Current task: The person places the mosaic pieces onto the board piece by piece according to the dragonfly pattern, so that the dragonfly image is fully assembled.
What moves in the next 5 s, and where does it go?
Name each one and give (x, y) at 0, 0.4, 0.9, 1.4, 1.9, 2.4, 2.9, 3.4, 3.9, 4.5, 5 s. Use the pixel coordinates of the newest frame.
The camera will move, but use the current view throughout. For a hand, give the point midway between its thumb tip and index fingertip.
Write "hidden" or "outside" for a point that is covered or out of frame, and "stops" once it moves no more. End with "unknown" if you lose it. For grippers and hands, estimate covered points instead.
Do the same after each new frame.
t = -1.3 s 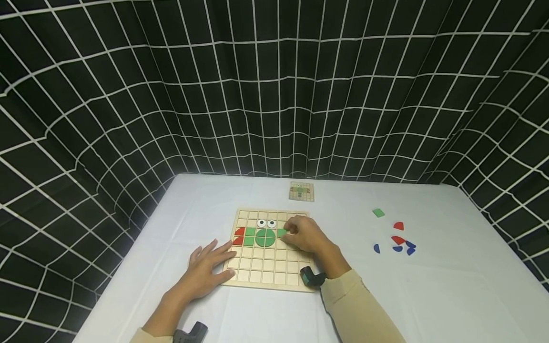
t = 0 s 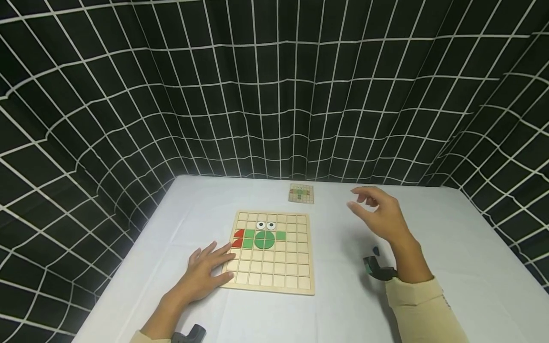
green square tile: (378, 215) (378, 215) (378, 215) (376, 215) (374, 216) (372, 218) (373, 216) (372, 215) (347, 219) (313, 222) (289, 229)
right hand: (356, 198) (384, 195) (388, 207) (383, 214) (380, 216) (380, 218) (381, 215) (379, 216) (355, 220) (319, 224) (294, 231)

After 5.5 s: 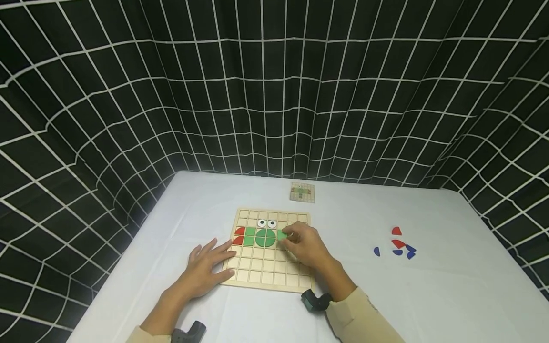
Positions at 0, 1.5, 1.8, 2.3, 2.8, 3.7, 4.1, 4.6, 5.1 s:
right hand: (286, 238) (292, 231) (312, 222) (356, 212) (402, 213) (406, 239) (402, 242) (398, 242) (400, 233)

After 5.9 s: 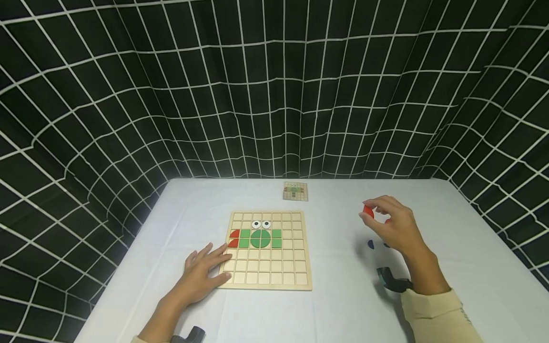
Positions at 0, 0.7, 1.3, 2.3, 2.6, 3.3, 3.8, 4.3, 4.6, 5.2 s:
red quarter-circle tile: (369, 212) (330, 206) (297, 211) (288, 229) (286, 233) stops
right hand: (369, 211) (330, 205) (296, 210) (289, 231) (288, 233) (290, 233) (304, 212) (345, 200) (381, 195) (396, 210)

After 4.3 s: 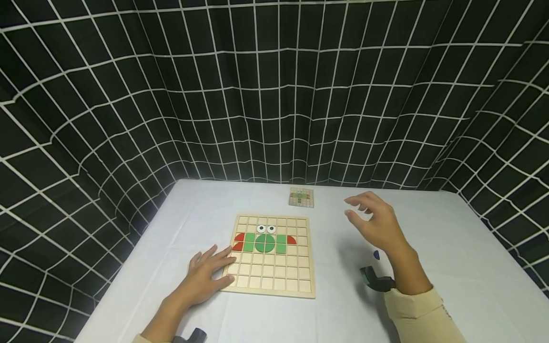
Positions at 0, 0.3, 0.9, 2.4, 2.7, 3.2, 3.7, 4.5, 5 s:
red quarter-circle tile: (395, 233) (395, 233) (395, 233) (388, 236) (388, 235) (389, 225) (375, 226) (327, 233) (301, 236)
right hand: (353, 207) (389, 204) (404, 220) (389, 238) (389, 239) (390, 224) (377, 225) (327, 232) (301, 235)

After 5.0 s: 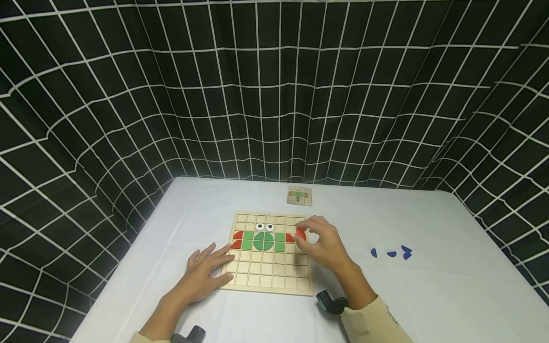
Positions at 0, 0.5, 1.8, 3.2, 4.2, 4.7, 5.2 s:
red quarter-circle tile: (301, 234) (291, 239) (289, 247) stops
right hand: (300, 233) (292, 238) (296, 248) (345, 220) (381, 236) (379, 249) (379, 253)

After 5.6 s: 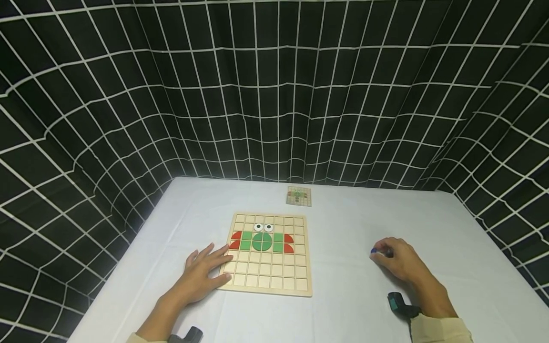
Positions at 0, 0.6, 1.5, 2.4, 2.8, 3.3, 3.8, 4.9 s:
blue semicircle tile: (373, 251) (367, 241) (326, 237) (277, 241) (260, 242) (255, 249) (256, 254) hidden
right hand: (379, 253) (372, 243) (331, 240) (281, 243) (264, 244) (259, 252) stops

